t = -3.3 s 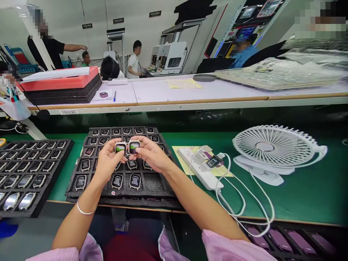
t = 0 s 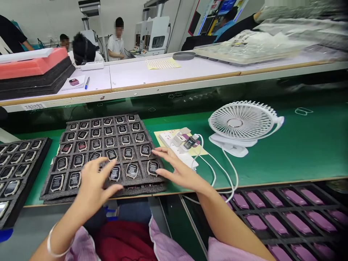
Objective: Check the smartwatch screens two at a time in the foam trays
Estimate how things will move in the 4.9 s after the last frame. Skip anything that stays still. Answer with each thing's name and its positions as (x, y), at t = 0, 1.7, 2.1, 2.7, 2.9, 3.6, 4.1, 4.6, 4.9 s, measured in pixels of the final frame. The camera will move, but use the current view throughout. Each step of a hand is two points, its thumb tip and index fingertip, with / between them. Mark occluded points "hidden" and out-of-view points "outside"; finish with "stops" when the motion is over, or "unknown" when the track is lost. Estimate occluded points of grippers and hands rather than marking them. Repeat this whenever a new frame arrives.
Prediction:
foam tray of white watches: (103, 154) (3, 185) (12, 183) (8, 183) stops
foam tray of purple watches: hidden (85, 167) (85, 167) (85, 167) (108, 162) (114, 177) (112, 176) stops
purple smartwatch: hidden (75, 139) (75, 139) (75, 139) (75, 139) (75, 139) (76, 144) (96, 138) (98, 143)
purple smartwatch: hidden (88, 137) (88, 137) (88, 137) (88, 137) (88, 137) (89, 143) (108, 138) (105, 142)
right hand: (155, 169)/(150, 151) (25, 164)/(33, 157) (26, 169)/(33, 163) (60, 167)/(56, 155) (124, 146)/(123, 137) (131, 146)/(131, 145) (87, 146)/(87, 142) (103, 136)/(103, 136) (104, 143)/(102, 137)

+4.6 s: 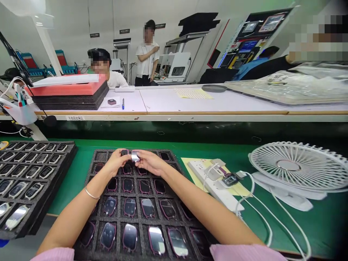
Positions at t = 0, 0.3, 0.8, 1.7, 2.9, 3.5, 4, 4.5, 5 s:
purple smartwatch: (124, 154) (124, 158) (124, 159) (123, 161) (123, 161) (124, 161) (123, 161) (123, 160) (128, 158)
left hand: (131, 154)/(128, 152) (127, 161)/(126, 154) (128, 161)/(126, 154) (128, 161)/(125, 155) (129, 162)/(126, 155) (129, 162)/(126, 155) (129, 161)/(126, 155) (130, 160)/(126, 154) (128, 154)/(127, 151)
right hand: (133, 153)/(132, 153) (135, 161)/(130, 153) (137, 160)/(131, 154) (138, 162)/(130, 155) (138, 162)/(131, 155) (138, 163)/(131, 156) (138, 163)/(131, 156) (137, 160)/(131, 154) (139, 155)/(136, 152)

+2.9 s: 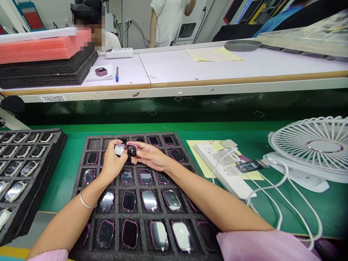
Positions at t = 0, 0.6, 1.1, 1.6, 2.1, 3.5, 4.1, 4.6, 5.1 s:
purple smartwatch: (132, 151) (132, 151) (132, 151) (132, 149) (137, 146) (133, 149) stops
left hand: (125, 151)/(121, 143) (125, 151)/(122, 143) (125, 151)/(122, 143) (126, 149)/(122, 142) (123, 143)/(123, 139) (125, 150)/(121, 141) stops
right hand: (136, 153)/(127, 143) (136, 154)/(127, 144) (136, 154)/(127, 145) (135, 149)/(128, 142) (138, 143)/(133, 139) (136, 153)/(129, 142) (136, 155)/(127, 144) stops

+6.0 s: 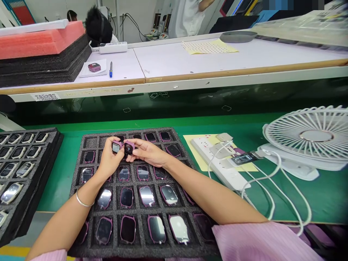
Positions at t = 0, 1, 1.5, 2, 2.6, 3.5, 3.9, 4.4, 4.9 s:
purple smartwatch: (116, 147) (116, 147) (120, 145) (121, 144) (122, 146) stops
purple smartwatch: (129, 148) (129, 148) (132, 144) (134, 143) (133, 145) stops
left hand: (123, 148)/(119, 140) (123, 148)/(119, 141) (120, 142)/(119, 136) (119, 141)/(119, 135) (124, 149)/(120, 140) (125, 150)/(120, 139) (122, 145)/(121, 140) (124, 147)/(122, 141) (123, 149)/(121, 141)
right hand: (132, 152)/(123, 142) (132, 152)/(123, 142) (134, 136)/(127, 136) (135, 136)/(130, 136) (132, 148)/(129, 139) (133, 150)/(131, 137) (133, 141)/(131, 140) (132, 147)/(131, 140) (132, 147)/(131, 140)

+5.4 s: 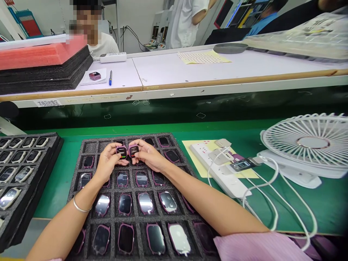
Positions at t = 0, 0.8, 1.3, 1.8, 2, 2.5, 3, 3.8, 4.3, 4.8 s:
purple smartwatch: (121, 152) (119, 147) (104, 166) hidden (74, 156) (91, 111) (103, 102) (110, 103) (117, 103) (118, 105)
purple smartwatch: (134, 151) (132, 147) hidden hidden hidden (173, 97) (161, 84) (141, 98) (137, 101) (139, 102)

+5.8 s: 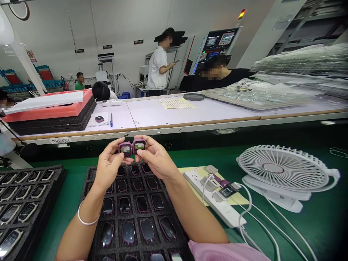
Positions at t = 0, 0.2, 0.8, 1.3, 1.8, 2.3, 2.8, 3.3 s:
purple smartwatch: (125, 149) (125, 150) (122, 140) (108, 103) (107, 101) (111, 108) (118, 143) (120, 144)
purple smartwatch: (139, 146) (140, 147) (137, 138) (128, 100) (130, 96) (133, 104) (134, 142) (136, 143)
left hand: (125, 153)/(124, 139) (126, 151)/(125, 140) (118, 142)/(121, 129) (113, 112)/(106, 87) (118, 111)/(105, 83) (122, 117)/(110, 92) (125, 148)/(118, 131) (126, 147)/(120, 132)
right hand: (136, 151)/(134, 139) (136, 149)/(134, 140) (138, 133)/(132, 128) (128, 96)/(124, 87) (130, 108)/(126, 82) (133, 115)/(130, 92) (136, 147)/(130, 132) (136, 148)/(132, 133)

